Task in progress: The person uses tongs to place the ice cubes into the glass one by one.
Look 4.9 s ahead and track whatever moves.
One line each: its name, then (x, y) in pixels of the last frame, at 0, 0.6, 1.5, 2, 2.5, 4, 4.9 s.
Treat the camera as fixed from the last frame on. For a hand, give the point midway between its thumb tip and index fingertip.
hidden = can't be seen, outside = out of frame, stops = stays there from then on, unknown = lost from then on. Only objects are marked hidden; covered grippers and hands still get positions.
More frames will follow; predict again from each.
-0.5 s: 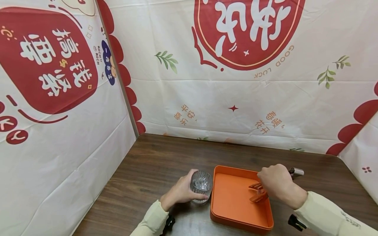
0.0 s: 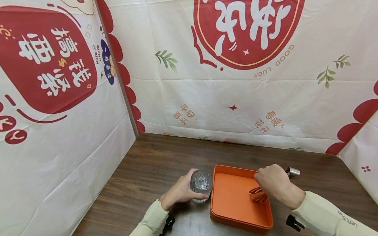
metal tongs: (273, 183) (271, 179) (267, 181) (270, 186) (271, 192) stops
clear ice cube: hidden (250, 192) (236, 191) (236, 188) (237, 188) (235, 190) (233, 188)
right hand: (271, 182) (271, 181) (264, 188) (266, 192) (268, 196) (268, 199) (265, 195)

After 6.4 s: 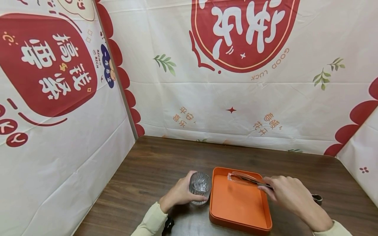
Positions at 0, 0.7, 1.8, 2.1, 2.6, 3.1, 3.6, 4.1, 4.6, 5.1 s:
metal tongs: (273, 187) (273, 187) (272, 186) (265, 182) (251, 180) (247, 180) (253, 179) (264, 180) (276, 179) (285, 181)
clear ice cube: (230, 177) (228, 176) (226, 175) (220, 173) (208, 173) hidden hidden hidden hidden hidden
right hand: (266, 187) (265, 187) (264, 186) (258, 184) (244, 183) (240, 182) (247, 180) (258, 177) (270, 176) (280, 176)

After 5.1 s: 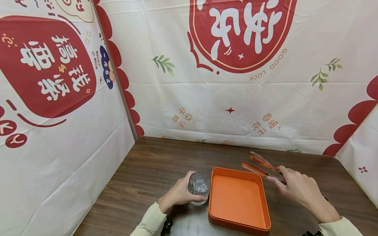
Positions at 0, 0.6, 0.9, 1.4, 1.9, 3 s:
metal tongs: (283, 181) (289, 182) (292, 183) (294, 185) (295, 187) (294, 190)
right hand: (278, 176) (286, 178) (289, 178) (292, 180) (292, 182) (291, 187)

